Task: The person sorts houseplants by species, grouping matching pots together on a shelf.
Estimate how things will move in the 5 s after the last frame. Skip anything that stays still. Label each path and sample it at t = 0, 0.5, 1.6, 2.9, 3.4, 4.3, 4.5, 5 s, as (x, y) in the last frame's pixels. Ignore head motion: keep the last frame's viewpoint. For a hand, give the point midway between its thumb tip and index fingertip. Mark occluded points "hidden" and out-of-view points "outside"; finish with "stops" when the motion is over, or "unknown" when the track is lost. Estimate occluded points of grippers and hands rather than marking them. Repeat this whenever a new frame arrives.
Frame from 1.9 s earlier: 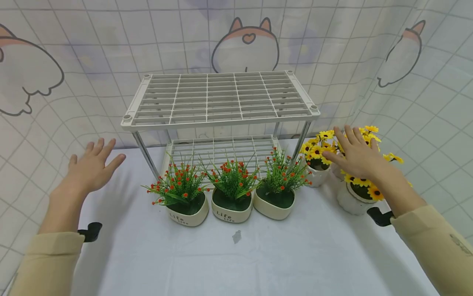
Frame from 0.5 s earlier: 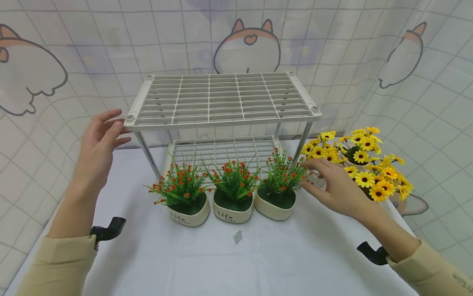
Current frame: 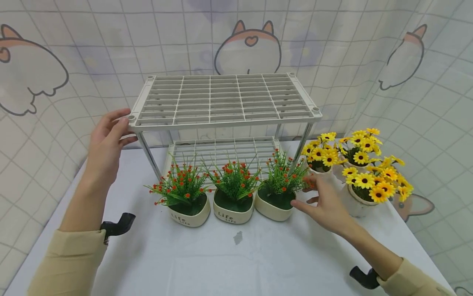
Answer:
orange-flowered plant in cream oval pot: (277, 197) (278, 197) (284, 191) (296, 172) (293, 163) (278, 107) (273, 95) (243, 84)
right hand: (293, 189) (287, 199) (287, 192) (300, 178) (298, 168) (284, 120) (278, 109) (252, 95)

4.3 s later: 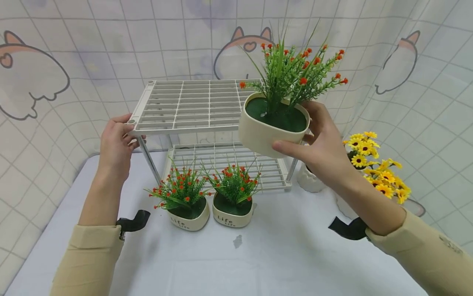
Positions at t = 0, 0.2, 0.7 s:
orange-flowered plant in cream oval pot: (276, 111) (272, 99) (242, 88)
right hand: (282, 123) (277, 113) (251, 99)

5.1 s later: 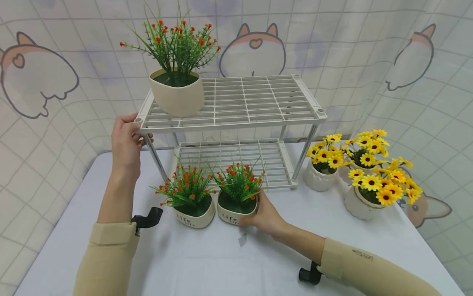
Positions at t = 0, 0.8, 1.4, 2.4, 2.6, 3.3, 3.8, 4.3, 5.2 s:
orange-flowered plant in cream 'Life' pot: (238, 201) (250, 192) (263, 181) (268, 163) (268, 156) (272, 114) (270, 92) (264, 81) (260, 74)
right hand: (243, 202) (254, 194) (266, 184) (272, 168) (271, 162) (272, 125) (273, 104) (268, 95) (265, 85)

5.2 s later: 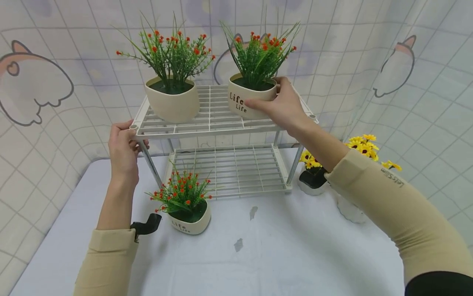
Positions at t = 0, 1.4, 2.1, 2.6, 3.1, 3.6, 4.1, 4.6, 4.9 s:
orange-flowered plant in cream 'Life' pot: (253, 81) (225, 79) stops
right hand: (259, 92) (236, 94) (224, 137) (224, 165) (224, 197) (216, 215) (205, 216) (198, 210) (192, 208)

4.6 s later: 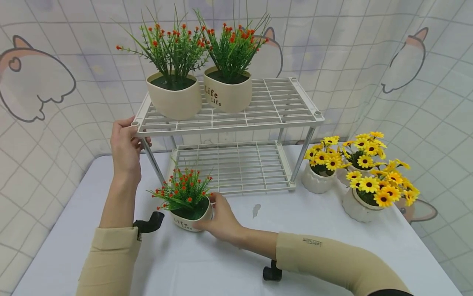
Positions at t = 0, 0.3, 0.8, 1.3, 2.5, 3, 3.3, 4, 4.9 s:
orange-flowered plant in cream 'Life' pot: (190, 206) (190, 206) (189, 206) (195, 208) (202, 205) (205, 199) (207, 198) (213, 186) (220, 175)
right hand: (201, 208) (195, 206) (191, 205) (197, 206) (205, 207) (209, 201) (212, 200) (219, 188) (226, 178)

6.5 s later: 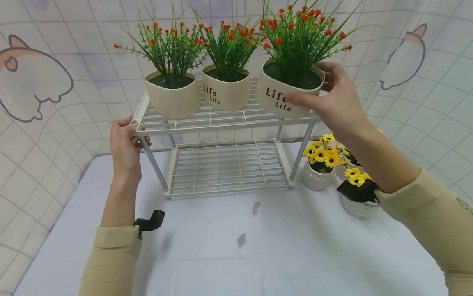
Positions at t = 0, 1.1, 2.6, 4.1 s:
orange-flowered plant in cream 'Life' pot: (292, 74) (281, 70) stops
yellow sunflowers in white round pot: (365, 192) (365, 192) (371, 191) (340, 195)
right hand: (297, 84) (318, 102) (361, 189) (327, 193)

